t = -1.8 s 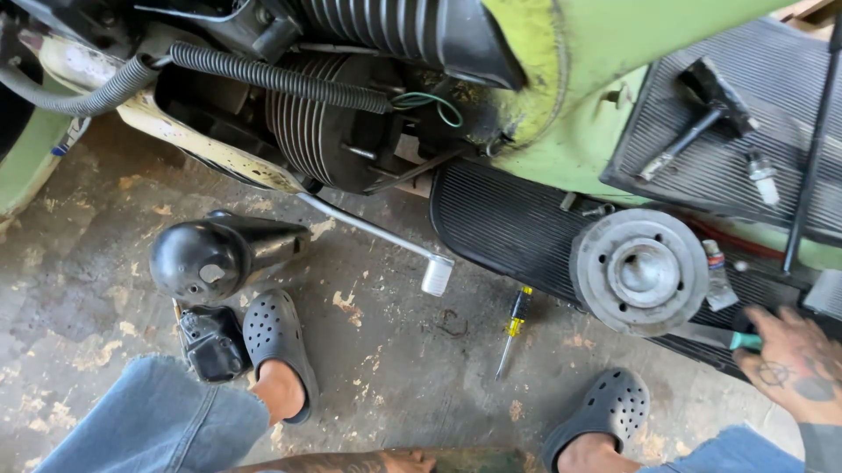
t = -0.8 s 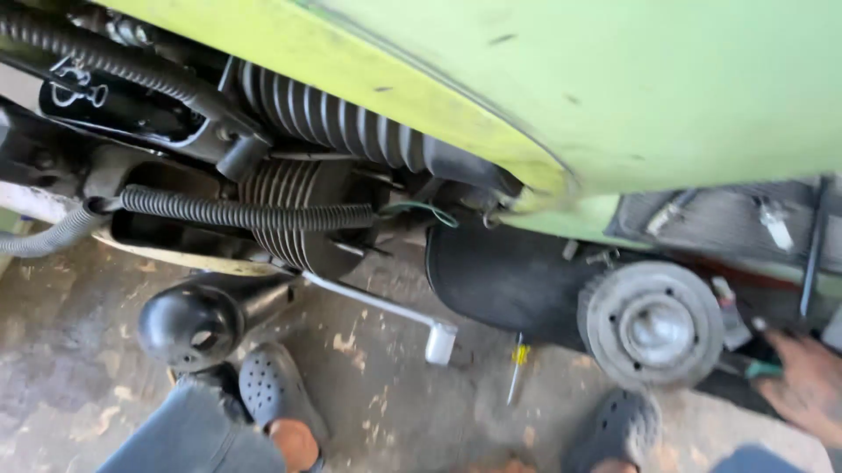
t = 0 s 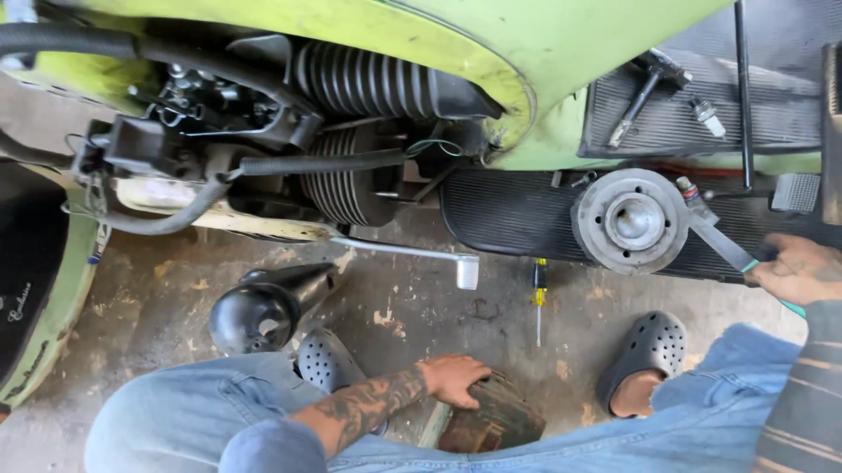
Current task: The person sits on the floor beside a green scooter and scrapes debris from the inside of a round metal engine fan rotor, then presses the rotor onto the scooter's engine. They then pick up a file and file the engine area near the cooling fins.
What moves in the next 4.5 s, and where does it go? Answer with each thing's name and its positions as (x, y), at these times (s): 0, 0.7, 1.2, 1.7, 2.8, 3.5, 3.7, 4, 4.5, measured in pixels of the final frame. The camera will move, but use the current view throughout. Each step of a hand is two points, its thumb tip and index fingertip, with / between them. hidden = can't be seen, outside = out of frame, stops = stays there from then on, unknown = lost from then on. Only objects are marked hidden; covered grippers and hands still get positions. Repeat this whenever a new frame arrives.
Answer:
green-handled metal blade tool: (746, 264) (517, 298) (423, 269) (418, 265) (426, 259) (425, 261) (428, 262) (451, 265) (438, 250)
rusty green metal box stool: (484, 420) (506, 412) stops
left hand: (474, 404)/(487, 371) (364, 259)/(355, 224) (366, 234)/(356, 190) (379, 215)/(349, 168) (396, 213)/(358, 152) (422, 214)/(355, 153) (424, 209)/(362, 149) (403, 204)/(366, 149) (405, 206)/(368, 152)
right hand: (754, 273)/(765, 270) (524, 314)/(514, 301) (420, 280)/(431, 248) (417, 282)/(420, 238) (422, 279)/(428, 243) (424, 281)/(427, 243) (429, 282)/(433, 237) (449, 277)/(458, 247) (436, 267)/(440, 232)

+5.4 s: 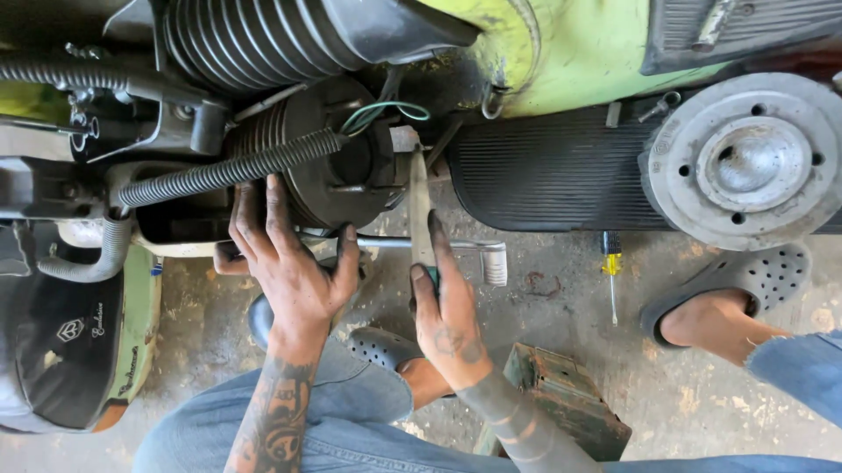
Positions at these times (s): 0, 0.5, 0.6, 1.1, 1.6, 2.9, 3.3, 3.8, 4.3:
green-handled metal blade tool: (424, 258) (405, 247) (411, 249) (411, 245) (416, 249) (411, 239) (457, 266) (403, 265) (382, 243)
right hand: (415, 277)/(428, 221) (404, 269)/(407, 217) (408, 267)/(411, 212) (411, 268)/(412, 215) (416, 266)/(419, 214) (398, 248)/(410, 196) (448, 282)/(448, 229) (406, 283)/(404, 225) (382, 263)/(389, 210)

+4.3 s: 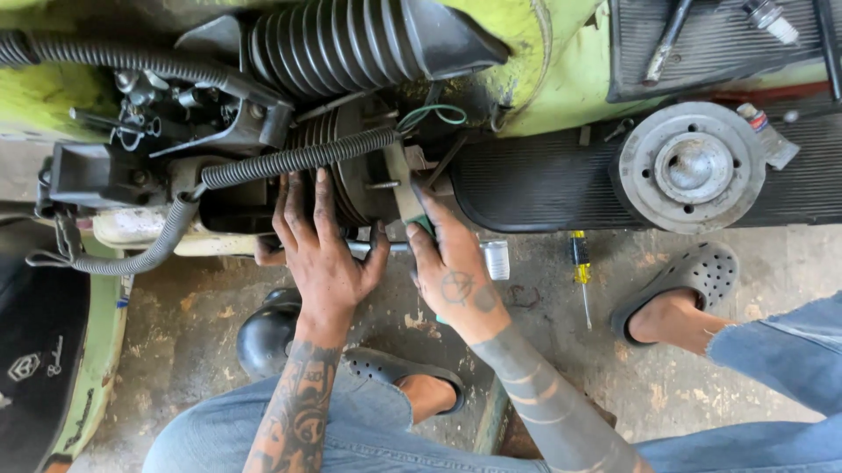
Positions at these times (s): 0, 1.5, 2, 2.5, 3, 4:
green-handled metal blade tool: (414, 221) (419, 229) (436, 227) (449, 226) (452, 230) (436, 233)
left hand: (382, 223)/(324, 172) (379, 230)/(320, 180) (379, 231)/(316, 182) stops
right hand: (416, 236)/(419, 193) (421, 243)/(415, 199) (442, 228)/(427, 191) (455, 227)/(437, 194) (468, 226)/(445, 203) (440, 239)/(427, 199)

